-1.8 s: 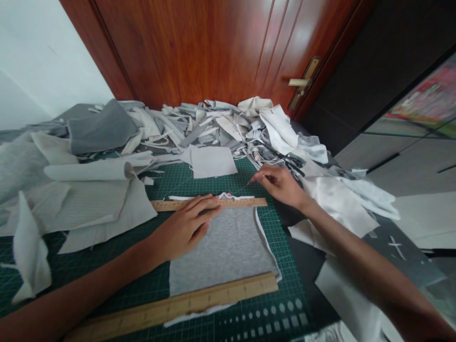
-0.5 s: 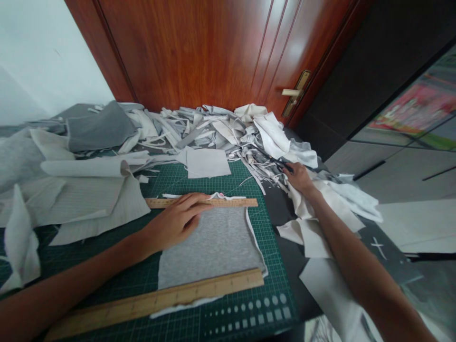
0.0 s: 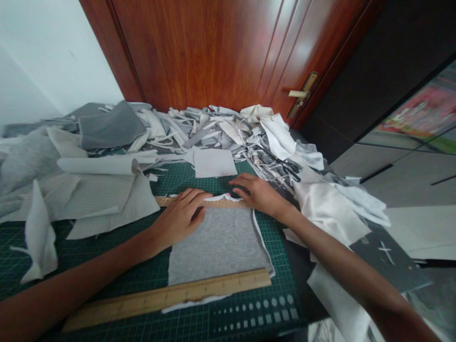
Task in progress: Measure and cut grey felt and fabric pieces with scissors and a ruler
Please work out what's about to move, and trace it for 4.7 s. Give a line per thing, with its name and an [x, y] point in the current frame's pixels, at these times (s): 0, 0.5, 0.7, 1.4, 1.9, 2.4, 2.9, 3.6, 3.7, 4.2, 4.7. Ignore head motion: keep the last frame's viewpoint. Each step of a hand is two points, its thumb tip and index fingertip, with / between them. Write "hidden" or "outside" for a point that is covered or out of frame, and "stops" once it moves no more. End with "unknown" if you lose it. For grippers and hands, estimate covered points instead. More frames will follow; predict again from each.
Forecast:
left hand: [204, 207]/[212, 198] [204, 205]/[205, 202] [204, 205]/[203, 205] [204, 206]/[205, 202] stops
right hand: [235, 188]/[228, 185] [229, 196]/[223, 195] [230, 196]/[226, 197] [232, 196]/[228, 197] [211, 210]/[209, 212] [209, 214]/[204, 215] [212, 211]/[209, 210] [211, 210]/[208, 212] [211, 211]/[208, 213] [219, 209]/[216, 213] [221, 208]/[219, 210]

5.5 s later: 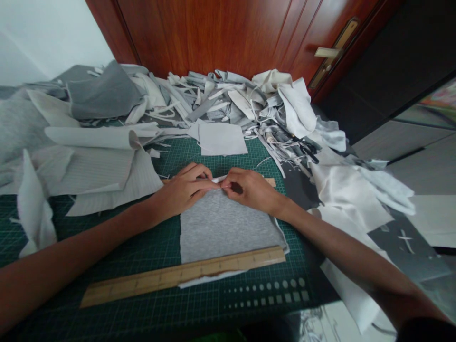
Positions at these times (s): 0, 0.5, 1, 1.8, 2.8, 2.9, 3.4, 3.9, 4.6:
left hand: [209, 187]/[219, 190] [210, 191]/[220, 194] [211, 190]/[217, 194] [211, 190]/[217, 195] [205, 190]/[217, 194] [205, 190]/[218, 194] [205, 189]/[218, 193] [215, 192]/[219, 188] [233, 187]/[230, 192]
right hand: [228, 190]/[224, 192] [227, 189]/[223, 192] [233, 189]/[230, 191] [242, 188]/[240, 190] [259, 187]/[255, 189] [258, 187]/[255, 189] [237, 190]/[234, 190] [233, 192]/[230, 183] [240, 183]/[234, 183]

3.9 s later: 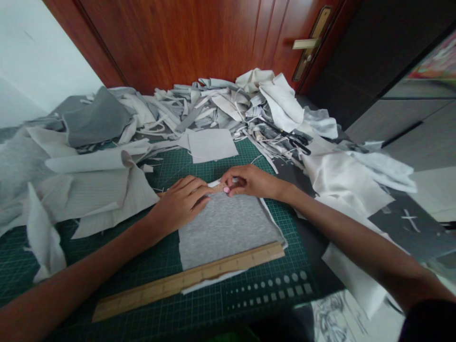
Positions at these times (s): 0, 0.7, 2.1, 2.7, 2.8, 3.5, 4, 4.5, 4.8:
orange-brown wooden ruler: [215, 189] [215, 190] [206, 192] [212, 189] stops
left hand: [209, 198]/[214, 194] [227, 190]/[224, 195] [172, 202]/[175, 203] [233, 193]/[234, 195] [242, 189]/[243, 192] [224, 190]/[224, 194] [216, 192]/[218, 196] [257, 185]/[259, 187] [259, 184]/[258, 187]
right hand: [227, 196]/[223, 186] [233, 185]/[228, 186] [230, 191]/[223, 191] [247, 177]/[237, 181] [244, 177]/[235, 180] [248, 177]/[231, 184] [252, 185]/[246, 184] [255, 179]/[251, 180] [256, 179]/[251, 181]

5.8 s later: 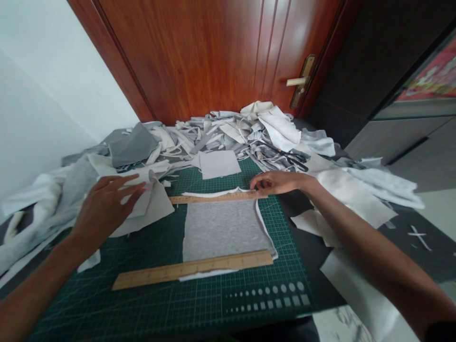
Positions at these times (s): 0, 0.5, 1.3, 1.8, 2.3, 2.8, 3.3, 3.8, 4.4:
black scissors: [285, 155] [285, 155] [285, 153] [340, 157] [329, 219] [313, 218] [310, 214] [302, 208] [297, 205]
light grey fabric piece: [223, 231] [223, 231] [223, 231] [222, 230] [217, 239] [219, 241] [218, 236] stops
long yellowish wooden ruler: [195, 269] [195, 269] [195, 269] [185, 271] [175, 275] [184, 269] stops
left hand: [140, 190]/[144, 186] [170, 190]/[174, 198] [241, 229]/[249, 224] [226, 274]/[244, 257] [209, 306]/[234, 277] [246, 207]/[252, 205] [244, 203]/[253, 198] [250, 226]/[255, 228] [253, 227]/[258, 231]
right hand: [256, 197]/[253, 194] [302, 164]/[301, 167] [293, 162]/[301, 163] [330, 161]/[337, 164] [340, 226]/[358, 232] [327, 228]/[352, 234] [324, 226]/[340, 229] [315, 217]/[334, 223] [306, 216]/[325, 222]

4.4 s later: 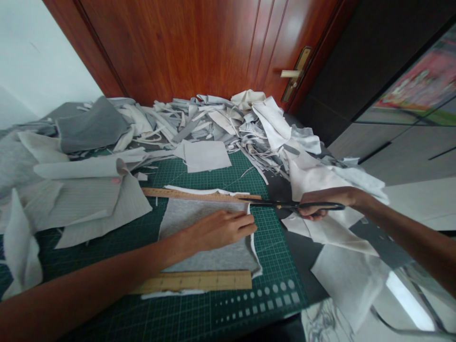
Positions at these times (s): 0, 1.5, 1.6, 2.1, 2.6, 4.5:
black scissors: [291, 204] hidden [283, 204] [284, 205] [282, 202] [273, 202]

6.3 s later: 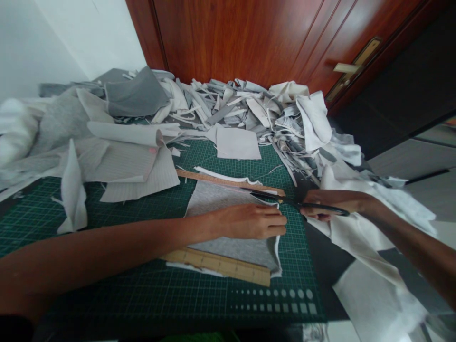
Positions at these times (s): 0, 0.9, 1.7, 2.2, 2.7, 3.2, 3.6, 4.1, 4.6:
black scissors: [294, 202] [290, 203] [288, 204] [287, 203] [287, 202] [285, 201] stops
left hand: [277, 227]/[276, 230] [279, 227]/[279, 229] [280, 229]/[281, 229] [279, 230]/[282, 232] [280, 232]/[282, 233] [280, 233]/[281, 233] [281, 232]/[281, 235] [280, 232]/[282, 234] [283, 236]/[283, 235]
right hand: [300, 217]/[319, 214] [296, 219]/[316, 214] [293, 217]/[310, 216] [290, 218]/[310, 215] [293, 208]/[313, 214] [290, 209]/[313, 212] [290, 212]/[313, 212] stops

